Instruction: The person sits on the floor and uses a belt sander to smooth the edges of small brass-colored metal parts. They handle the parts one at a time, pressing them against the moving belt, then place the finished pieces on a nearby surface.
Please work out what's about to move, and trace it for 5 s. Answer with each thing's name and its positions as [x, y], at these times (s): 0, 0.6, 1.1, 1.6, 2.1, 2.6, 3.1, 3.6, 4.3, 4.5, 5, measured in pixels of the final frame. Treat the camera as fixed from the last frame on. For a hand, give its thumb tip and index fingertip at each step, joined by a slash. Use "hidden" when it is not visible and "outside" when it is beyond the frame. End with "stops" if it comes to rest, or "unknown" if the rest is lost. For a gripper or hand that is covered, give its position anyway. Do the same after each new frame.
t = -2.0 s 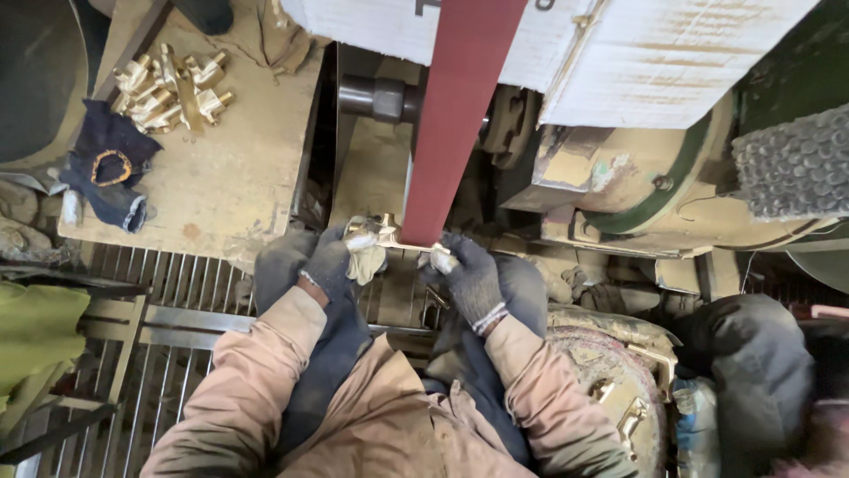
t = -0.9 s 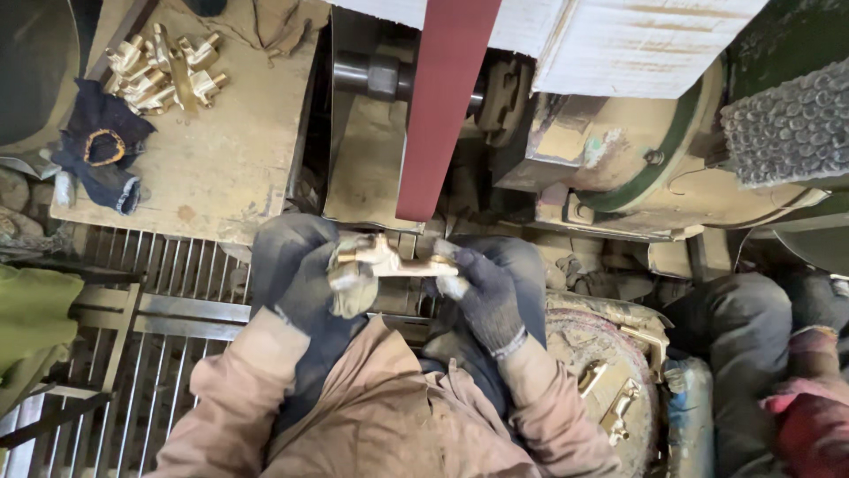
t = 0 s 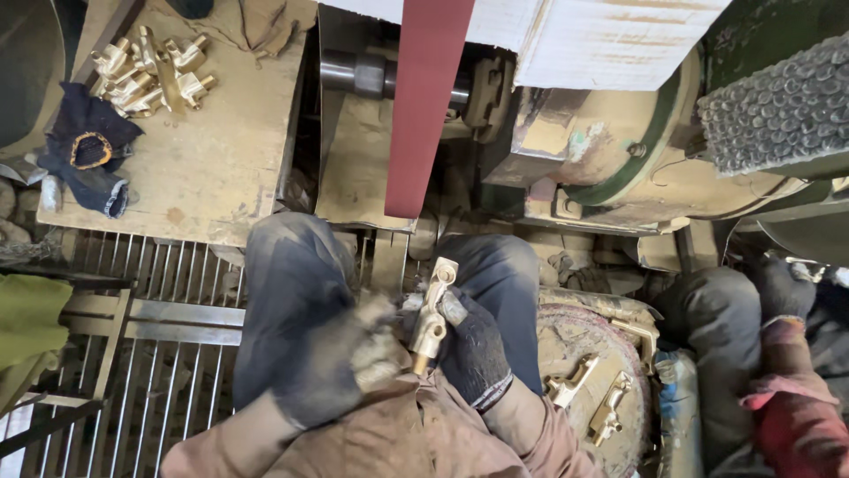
brass metal part: [432, 316] [462, 315] [404, 316] [407, 250] [409, 228] [407, 223] [402, 222] [404, 225] [409, 227] [410, 228] [425, 281]
dirty cloth rag: [374, 339] [277, 289] [349, 303] [353, 254] [358, 239] [365, 238] [365, 236] [368, 241] [373, 247] [375, 249] [372, 287]
left hand: [392, 355]/[383, 295] [268, 269]/[277, 248] [362, 310]/[367, 292] [370, 271]/[366, 235] [371, 237]/[374, 210] [377, 225]/[385, 215] [380, 213]/[391, 213] [384, 223]/[391, 215] [381, 236]/[388, 227] [384, 238]/[391, 234] [383, 288]/[395, 266]
right hand: [446, 294]/[430, 289] [485, 303]/[462, 287] [434, 348]/[429, 295] [435, 274]/[434, 230] [428, 235]/[431, 209] [430, 220]/[430, 209] [431, 208]/[429, 219] [436, 206]/[428, 212] [443, 208]/[434, 215] [445, 209]/[437, 221] [454, 298]/[455, 264]

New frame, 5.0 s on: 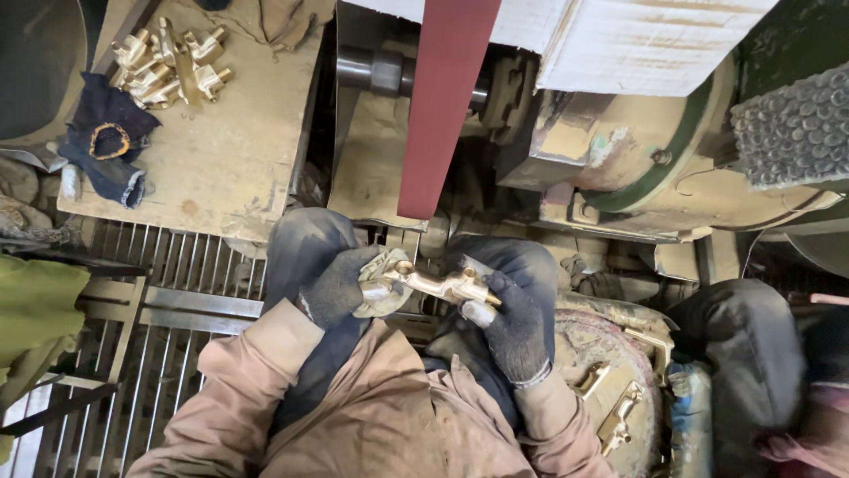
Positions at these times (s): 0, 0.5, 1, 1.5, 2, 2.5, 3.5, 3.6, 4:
brass metal part: [436, 284] [439, 235] [431, 238] [423, 227] [413, 284] [479, 287] [469, 278] [476, 269] [482, 261]
dirty cloth rag: [382, 288] [395, 248] [383, 252] [378, 245] [376, 274] [386, 262] stops
left hand: [393, 290]/[407, 268] [416, 231]/[423, 229] [398, 236]/[409, 224] [393, 226]/[401, 216] [391, 269]/[403, 254] [403, 271]/[411, 246] stops
right hand: [465, 303]/[467, 267] [470, 244]/[465, 226] [462, 247]/[464, 227] [450, 224]/[442, 213] [430, 331]/[418, 303] [488, 339]/[468, 290] [457, 328]/[465, 286] [460, 318]/[469, 275] [463, 307]/[476, 267]

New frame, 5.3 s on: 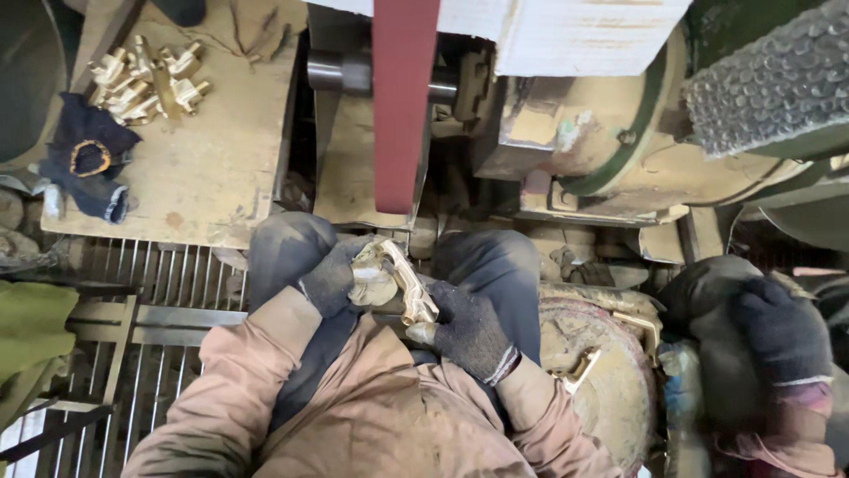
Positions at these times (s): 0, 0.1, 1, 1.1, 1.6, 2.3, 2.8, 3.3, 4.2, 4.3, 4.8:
brass metal part: [407, 280] [402, 283] [393, 279] [393, 279] [397, 278] [402, 285] [414, 278] [501, 295] [517, 307] [517, 307] [530, 324]
left hand: [392, 272]/[403, 257] [385, 266]/[401, 256] [393, 246]/[417, 224] [387, 248]/[413, 224] [385, 245]/[406, 228] [388, 253]/[408, 236] [393, 255]/[411, 239] [393, 259]/[406, 241] [387, 269]/[396, 252] stops
right hand: [411, 331]/[412, 283] [410, 335]/[406, 279] [404, 327]/[399, 288] [403, 329]/[397, 285] [405, 325]/[398, 284] [422, 323]/[399, 291] [436, 322]/[414, 291] [538, 328]/[490, 305] [538, 363]/[506, 316] [540, 367]/[508, 319] [528, 376]/[525, 333]

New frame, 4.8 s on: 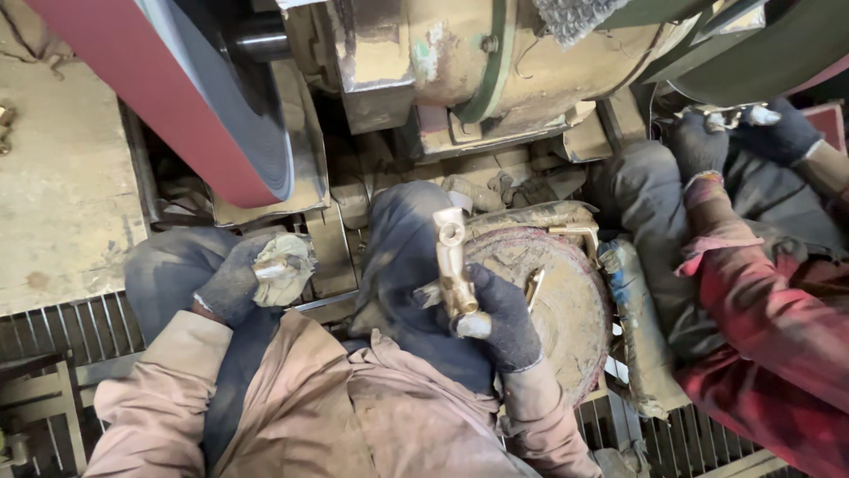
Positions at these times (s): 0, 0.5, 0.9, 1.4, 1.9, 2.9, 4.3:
brass metal part: [454, 268] [556, 307] [542, 302] [528, 290] stops
brass metal part: outside outside outside outside outside [131, 318] [297, 204]
dirty cloth rag: [284, 268] [285, 270] [268, 260] [4, 194] [19, 233] [65, 352] [266, 234]
left hand: [293, 256]/[300, 234] [292, 257]/[297, 236] [285, 252]/[286, 227] [20, 176]/outside outside [61, 333]/[67, 319] [292, 225]/[283, 209]
right hand: [457, 324]/[451, 278] [552, 318]/[553, 309] [560, 287]/[568, 270] [414, 230]/[423, 217] [413, 218]/[416, 194] [234, 347]/[200, 271] [315, 208]/[322, 177]

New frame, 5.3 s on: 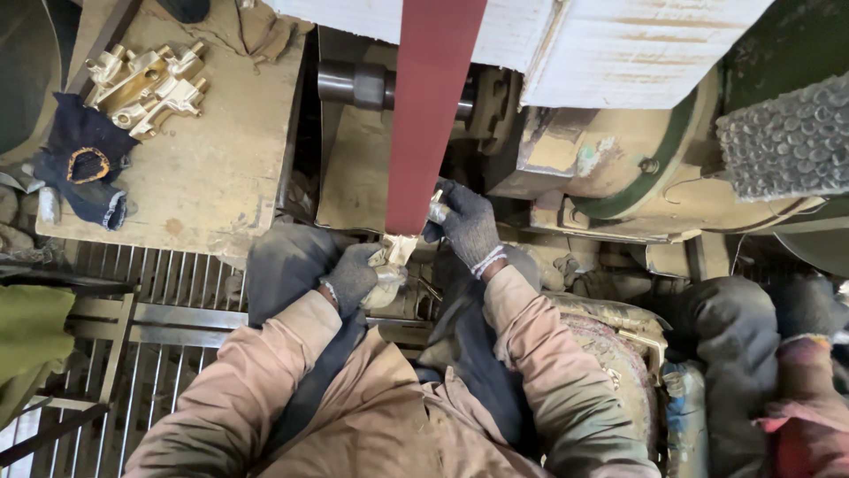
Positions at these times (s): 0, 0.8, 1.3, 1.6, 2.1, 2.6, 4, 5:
brass metal part: [406, 239] [399, 240] [407, 298] [397, 316] [381, 236] [383, 230] [387, 230] [431, 323]
dirty cloth rag: [383, 281] [382, 272] [350, 299] [350, 311] [342, 243] [355, 247] [353, 247] [386, 329]
left hand: [408, 269]/[411, 257] [396, 244]/[407, 245] [359, 301]/[378, 275] [366, 332]/[374, 274] [358, 233]/[363, 207] [370, 221]/[373, 222] [361, 211]/[372, 214] [406, 359]/[398, 310]
right hand: [424, 199]/[421, 183] [422, 222]/[409, 211] [447, 317]/[447, 279] [451, 340]/[442, 298] [427, 251]/[423, 229] [426, 220]/[416, 219] [423, 244]/[417, 239] [461, 332]/[441, 293]

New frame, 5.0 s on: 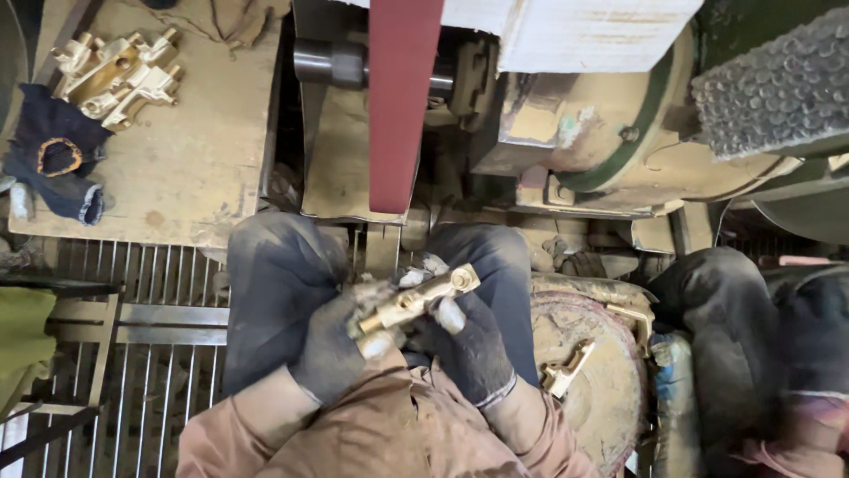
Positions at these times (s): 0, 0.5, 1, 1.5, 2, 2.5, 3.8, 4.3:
brass metal part: [418, 297] [417, 352] [411, 286] [402, 220] [396, 215] [394, 215] [401, 221] [421, 275]
dirty cloth rag: [374, 308] [371, 306] [350, 301] [347, 237] [355, 235] [355, 235] [366, 247] [363, 287]
left hand: [395, 337]/[386, 289] [379, 309]/[391, 281] [351, 274]/[374, 264] [363, 227]/[363, 207] [367, 210]/[374, 205] [367, 213]/[373, 205] [376, 222]/[377, 217] [377, 284]/[387, 261]
right hand: [448, 304]/[427, 269] [418, 325]/[411, 300] [439, 304]/[439, 258] [418, 229]/[416, 202] [420, 215]/[419, 207] [422, 207]/[419, 205] [435, 203]/[429, 212] [448, 292]/[450, 259]

